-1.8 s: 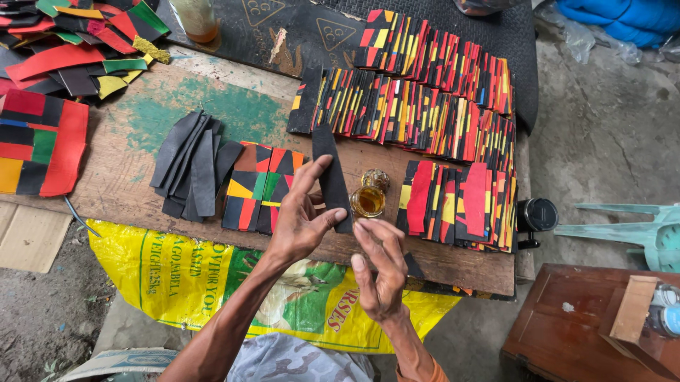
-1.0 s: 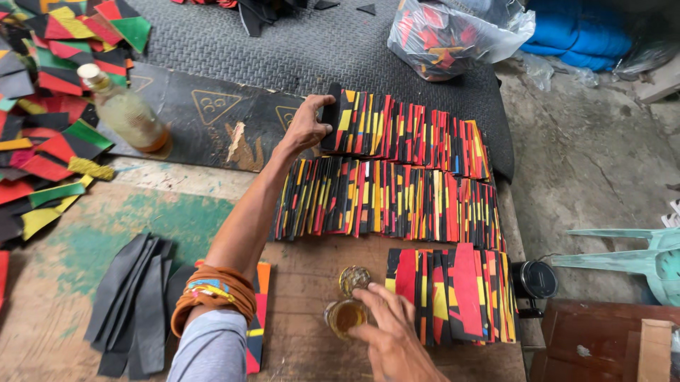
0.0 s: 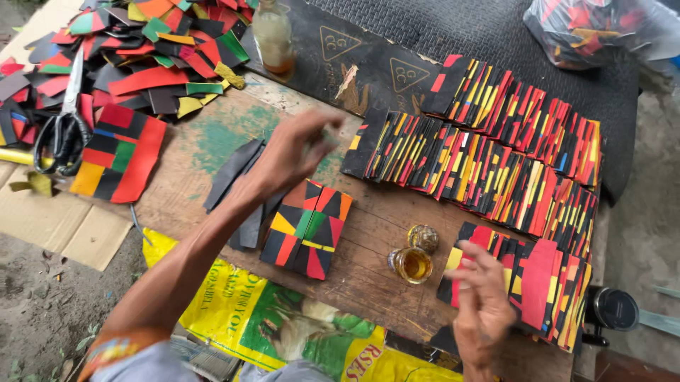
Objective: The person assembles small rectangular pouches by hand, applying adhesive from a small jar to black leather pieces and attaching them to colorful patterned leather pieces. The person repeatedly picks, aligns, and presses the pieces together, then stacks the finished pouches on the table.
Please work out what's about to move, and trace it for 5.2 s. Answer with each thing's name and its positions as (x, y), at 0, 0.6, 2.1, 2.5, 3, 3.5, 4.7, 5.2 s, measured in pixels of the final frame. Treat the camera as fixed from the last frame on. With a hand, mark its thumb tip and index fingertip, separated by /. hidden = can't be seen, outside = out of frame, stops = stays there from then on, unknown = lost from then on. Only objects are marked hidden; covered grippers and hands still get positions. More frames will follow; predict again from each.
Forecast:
patchwork leather piece with orange corner: (322, 233) (325, 205) (382, 320) (383, 319) (382, 318) (379, 310) (371, 281) (384, 260)
left hand: (328, 147)/(335, 125) (317, 261)/(317, 255) (393, 324)/(407, 276) (395, 325)/(407, 275) (395, 321)/(406, 270) (393, 308)/(399, 258) (387, 287)/(378, 229) (391, 306)/(393, 245)
right hand: (463, 285)/(448, 274) (402, 313)/(409, 280) (421, 304)/(433, 275) (423, 308)/(432, 275) (418, 318)/(424, 285) (412, 332)/(413, 307) (405, 352)/(401, 328) (408, 328)/(421, 289)

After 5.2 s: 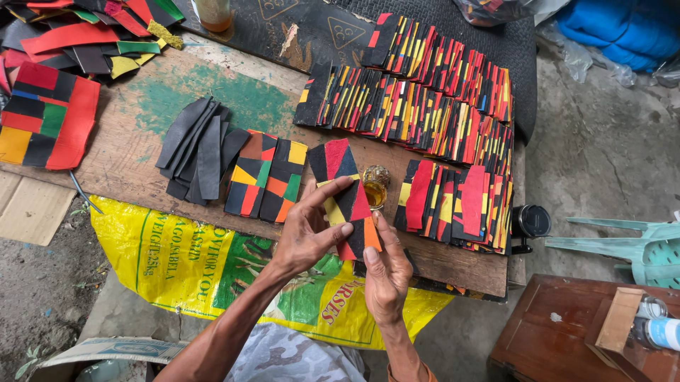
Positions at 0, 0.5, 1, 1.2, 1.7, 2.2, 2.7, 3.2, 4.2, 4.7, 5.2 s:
patchwork leather piece with orange corner: (343, 199) (337, 195) (329, 188) (324, 186) (332, 194) (313, 172) (346, 77) (383, 51) (378, 37) stops
black leather strip: (209, 158) (209, 158) (209, 158) (209, 158) (209, 158) (209, 158) (209, 158) (209, 158) (209, 158) (197, 158) (151, 186)
left hand: (353, 231)/(350, 180) (357, 234)/(346, 175) (351, 227)/(333, 168) (348, 225)/(328, 166) (351, 235)/(339, 175) (339, 205)/(313, 155) (342, 105)/(343, 69) (380, 55)/(386, 33) (220, 151)/(215, 127) (201, 200)/(195, 176) (137, 166)/(92, 146)
right hand: (369, 251)/(377, 217) (366, 252)/(370, 221) (365, 257)/(367, 232) (373, 261)/(365, 248) (368, 253)/(364, 215) (361, 251)/(360, 222) (403, 221)/(385, 197) (397, 233)/(379, 212) (389, 215)/(375, 205) (383, 224)/(365, 209) (395, 221)/(375, 213)

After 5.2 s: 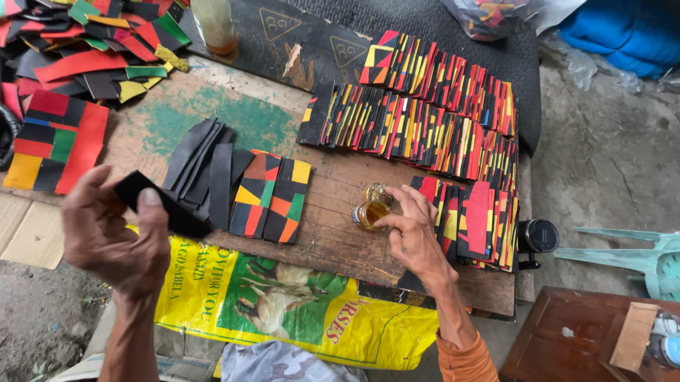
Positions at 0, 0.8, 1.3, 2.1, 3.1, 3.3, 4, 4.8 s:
black leather strip: (163, 206) (357, 273) (360, 272) (354, 260) (359, 238) (349, 225) (343, 215) (340, 208)
left hand: (149, 188)/(109, 172) (362, 265)/(366, 226) (363, 267)/(368, 224) (356, 253)/(358, 211) (359, 257)/(357, 206) (353, 245)/(345, 194) (354, 248)/(333, 184) (355, 241)/(329, 179)
right hand: (397, 232)/(377, 224) (382, 248)/(392, 221) (385, 251)/(386, 228) (375, 270)/(372, 246) (376, 273)/(375, 238) (370, 277)/(365, 250) (364, 277)/(365, 259) (373, 274)/(363, 241)

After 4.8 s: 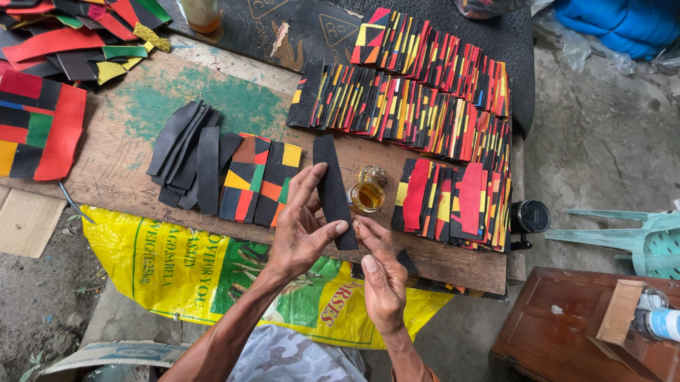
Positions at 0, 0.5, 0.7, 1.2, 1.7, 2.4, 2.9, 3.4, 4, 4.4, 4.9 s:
black leather strip: (335, 192) (336, 194) (335, 192) (328, 186) (323, 108) (386, 36) (370, 43) stops
left hand: (350, 226)/(324, 163) (351, 228)/(326, 164) (349, 225)/(324, 163) (343, 217)/(316, 159) (321, 136)/(307, 94) (376, 56)/(382, 32) (366, 52)/(371, 26) (220, 123)/(223, 101) (233, 237)/(241, 210) (237, 237)/(242, 211) (233, 233)/(239, 213)
right hand: (368, 258)/(358, 226) (367, 257)/(360, 224) (367, 258)/(358, 226) (372, 264)/(360, 243) (398, 242)/(395, 216) (394, 233)/(379, 218) (389, 235)/(367, 212) (396, 234)/(373, 221) (392, 231)/(370, 222) (387, 230)/(369, 220) (382, 254)/(367, 226)

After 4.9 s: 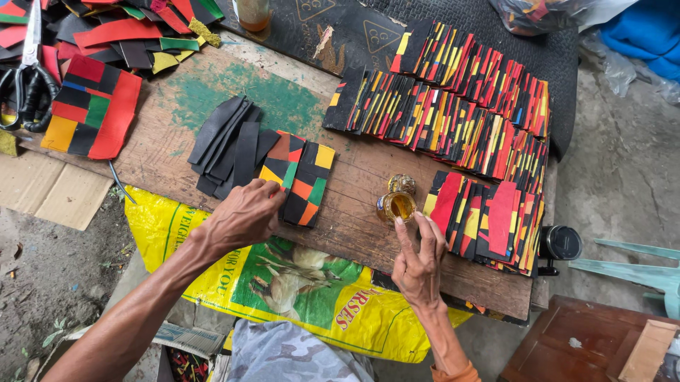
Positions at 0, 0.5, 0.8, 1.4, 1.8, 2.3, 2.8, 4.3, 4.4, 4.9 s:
patchwork leather piece with brown patch: (277, 175) (296, 193) (365, 257) (371, 264) (367, 258) (362, 246) (371, 236) (353, 210) (352, 209) (340, 173)
left hand: (270, 217)/(277, 199) (296, 173)/(281, 143) (376, 236)/(381, 211) (384, 263)/(390, 218) (380, 255)/(385, 211) (374, 241)/(373, 207) (380, 255)/(384, 209) (367, 238)/(354, 179) (367, 237)/(352, 180) (341, 182)/(339, 152)
right hand: (408, 250)/(397, 222) (420, 248)/(449, 211) (405, 245)/(419, 213) (403, 247)/(408, 221) (399, 257)/(398, 233) (410, 272)/(397, 255) (394, 263)/(396, 231) (391, 284)/(391, 258) (381, 286)/(382, 256) (418, 236)/(404, 218)

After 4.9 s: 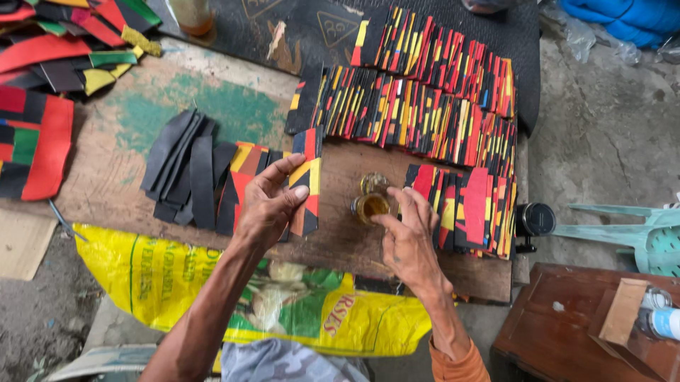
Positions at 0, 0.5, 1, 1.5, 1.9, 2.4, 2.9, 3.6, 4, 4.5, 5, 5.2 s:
patchwork leather piece with brown patch: (304, 183) (366, 27) (374, 49) (361, 28) stops
black leather strip: (202, 183) (202, 183) (202, 183) (202, 183) (202, 183) (191, 165) (267, 253) (344, 299) (341, 289) (341, 282) (342, 261) (350, 247)
left hand: (306, 191)/(302, 159) (364, 40)/(369, 15) (374, 56)/(380, 39) (294, 41)/(299, 18) (169, 217)/(195, 193) (189, 218)/(202, 196) (271, 216)/(250, 178) (352, 297)/(362, 242) (347, 287)/(356, 231) (348, 276)/(353, 220) (346, 257)/(349, 220) (347, 275)/(349, 220)
right hand: (393, 237)/(376, 220) (397, 238)/(377, 222) (397, 252)/(374, 236) (391, 253)/(373, 218) (402, 268)/(392, 247) (364, 288)/(353, 271) (365, 268)/(368, 242) (376, 260)/(380, 233) (369, 278)/(368, 250) (361, 292)/(362, 260) (388, 296)/(382, 274) (372, 281)/(376, 245)

